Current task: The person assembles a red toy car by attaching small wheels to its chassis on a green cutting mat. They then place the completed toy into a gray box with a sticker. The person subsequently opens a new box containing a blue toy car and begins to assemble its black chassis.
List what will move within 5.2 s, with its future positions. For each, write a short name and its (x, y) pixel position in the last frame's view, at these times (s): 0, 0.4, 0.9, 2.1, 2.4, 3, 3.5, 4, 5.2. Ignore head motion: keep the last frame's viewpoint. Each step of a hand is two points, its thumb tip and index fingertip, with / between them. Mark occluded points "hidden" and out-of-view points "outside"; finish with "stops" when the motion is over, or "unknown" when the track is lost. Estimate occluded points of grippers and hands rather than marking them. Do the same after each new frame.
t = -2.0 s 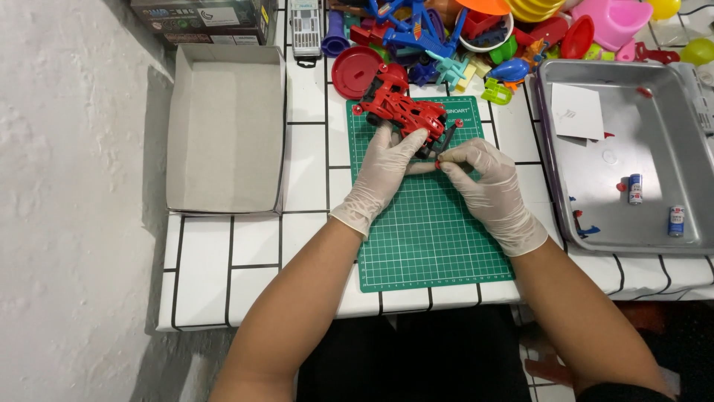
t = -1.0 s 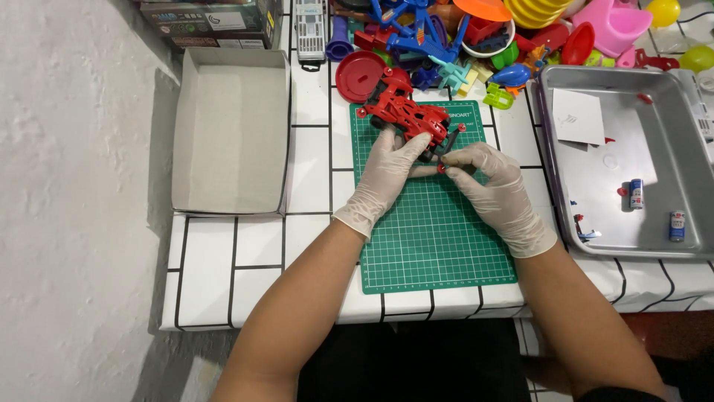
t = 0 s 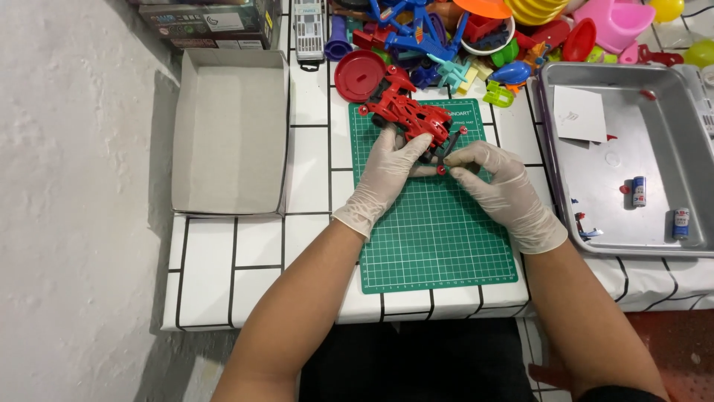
red toy car: (409, 114) (414, 115) (418, 115) (441, 154) (323, 152) (221, 115) (221, 130) (205, 146) (205, 146)
sticker sheet: (580, 114) (580, 114) (580, 114) (580, 114) (580, 114) (580, 114) (580, 114) (574, 110) (431, 118)
left hand: (433, 135)/(411, 109) (435, 140)/(412, 112) (433, 140)/(411, 113) (428, 160)/(410, 130) (317, 159)/(300, 125) (220, 115)/(220, 102) (206, 121)/(210, 104) (428, 166)/(428, 154) (434, 130)/(426, 120)
right hand: (446, 168)/(445, 163) (443, 171)/(443, 168) (443, 170)/(449, 172) (450, 161)/(447, 140) (354, 166)/(354, 132) (256, 148)/(254, 118) (291, 147)/(279, 118) (578, 94)/(585, 85) (443, 147)/(440, 144)

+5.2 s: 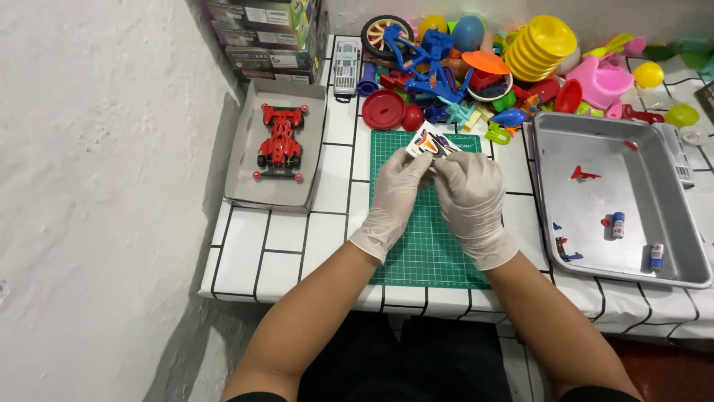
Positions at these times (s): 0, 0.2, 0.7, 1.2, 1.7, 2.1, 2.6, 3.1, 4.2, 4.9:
red toy car: (280, 141) (280, 141) (280, 141) (280, 141) (280, 141) (280, 141) (280, 141) (280, 141) (383, 211) (384, 205)
gray cardboard box: (276, 145) (276, 145) (276, 145) (276, 145) (277, 153) (295, 153) (330, 173) (365, 179) (380, 192) (376, 191)
sticker sheet: (433, 144) (399, 149) (298, 128) (396, 160) stops
left hand: (434, 153)/(429, 147) (389, 149)/(387, 142) (283, 144)/(272, 123) (240, 140)/(230, 119) (232, 168)/(236, 163) (246, 175)/(248, 155) (276, 196)/(279, 171) (310, 204)/(315, 180) (372, 203)/(363, 183) (386, 197)/(362, 170)
right hand: (442, 168)/(438, 164) (409, 176)/(419, 151) (321, 138)/(324, 130) (304, 165)/(325, 149) (309, 169)/(316, 162) (328, 170)/(338, 158) (366, 189)/(375, 178) (399, 199)/(405, 184) (436, 155)/(439, 142) (589, 172)/(592, 172)

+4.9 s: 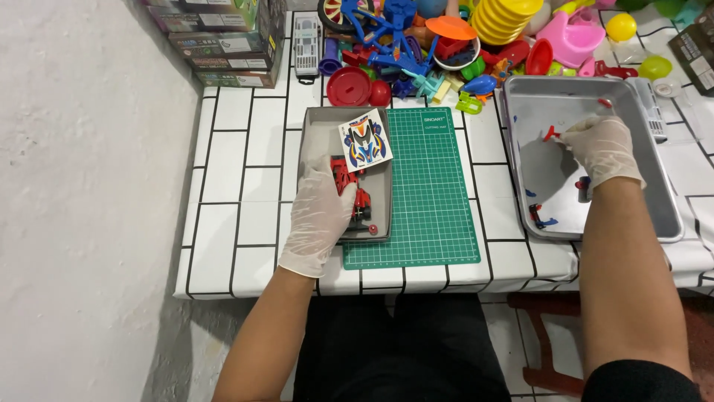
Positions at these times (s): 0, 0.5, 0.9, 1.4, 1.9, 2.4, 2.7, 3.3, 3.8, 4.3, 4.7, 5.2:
red toy car: (351, 192) (339, 186) (336, 193) (336, 194) (339, 197) (339, 195) (339, 197) (339, 185) (337, 183) (346, 181) stops
sticker sheet: (365, 140) (365, 140) (365, 140) (365, 140) (365, 140) (365, 140) (365, 140) (365, 140) (365, 140) (342, 148) (322, 159) (322, 159)
small red plastic spoiler piece: (554, 135) (377, 204) (351, 206) (349, 211) (349, 213) (351, 214) (349, 214) (347, 206) (345, 207) (347, 197) stops
left hand: (355, 183)/(328, 157) (391, 211)/(386, 194) (353, 205)/(349, 202) (344, 214)/(343, 212) (344, 222)/(343, 219) (344, 215)/(342, 217) (342, 214)/(339, 215) (341, 204)/(342, 199) (340, 200)/(340, 198) (339, 185)/(340, 180) stops
right hand: (562, 138)/(566, 137) (379, 206)/(371, 193) (347, 203)/(339, 199) (349, 202)/(340, 203) (343, 205)/(342, 207) (347, 206)/(345, 209) (348, 206)/(339, 206) (351, 215)/(341, 197) (350, 210)/(341, 197) (368, 169)/(364, 162) (352, 186)/(355, 179) (354, 183)/(351, 180)

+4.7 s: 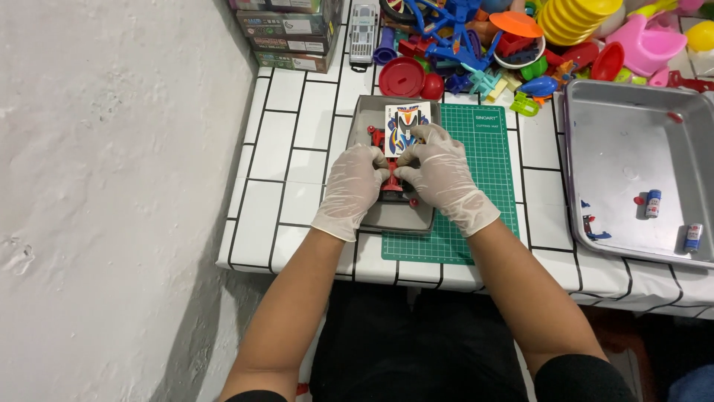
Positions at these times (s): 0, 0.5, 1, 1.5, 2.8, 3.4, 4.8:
small red plastic spoiler piece: (392, 185) (391, 184) (391, 182) (406, 184) (422, 196) (423, 213) (380, 193)
left hand: (385, 174)/(386, 169) (385, 172)/(386, 167) (383, 172)/(386, 167) (407, 155)/(389, 144) (416, 186)/(399, 153) (418, 172)/(400, 141) (358, 171)/(351, 164)
right hand: (398, 175)/(402, 168) (399, 172)/(397, 168) (401, 170)/(398, 163) (399, 195)/(413, 165) (426, 194)/(427, 201) (434, 186)/(436, 182) (423, 169)/(436, 178)

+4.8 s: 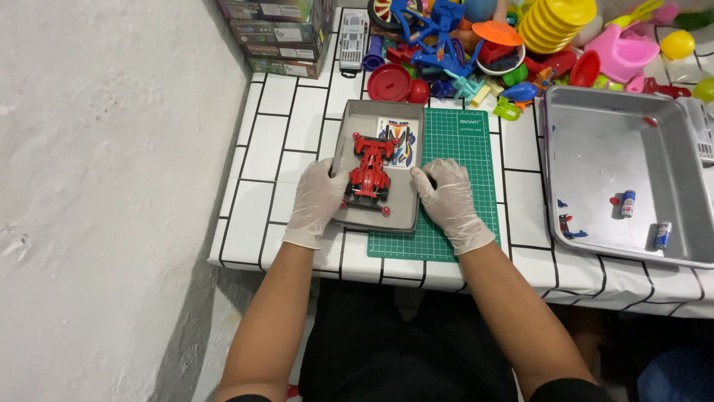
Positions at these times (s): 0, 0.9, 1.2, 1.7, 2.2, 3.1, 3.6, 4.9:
gray cardboard box: (377, 166) (382, 168) (384, 158) (517, 114) outside hidden hidden hidden
left hand: (348, 173)/(342, 167) (342, 170)/(340, 169) (340, 162)/(342, 167) (454, 120)/(445, 115) outside unknown
right hand: (410, 172)/(423, 180) (411, 178)/(424, 190) (416, 172)/(430, 180) (575, 156)/(589, 160) outside unknown

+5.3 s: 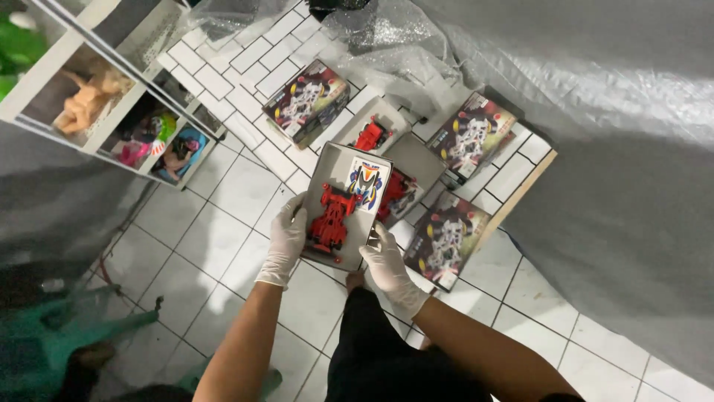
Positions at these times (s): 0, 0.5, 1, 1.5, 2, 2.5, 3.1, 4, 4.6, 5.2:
gray cardboard box: (344, 207) (360, 132) (366, 130) (364, 128) (364, 133) (364, 133) hidden hidden hidden hidden
left hand: (303, 208)/(305, 193) (331, 124)/(336, 114) (340, 127)/(345, 117) (332, 130)/(332, 115) (312, 248)/(306, 245) outside outside outside outside outside
right hand: (365, 248)/(381, 224) (348, 163)/(375, 155) (347, 142)/(377, 154) (350, 158)/(369, 144) (393, 237)/(399, 238) (392, 322)/(393, 322) outside outside outside outside

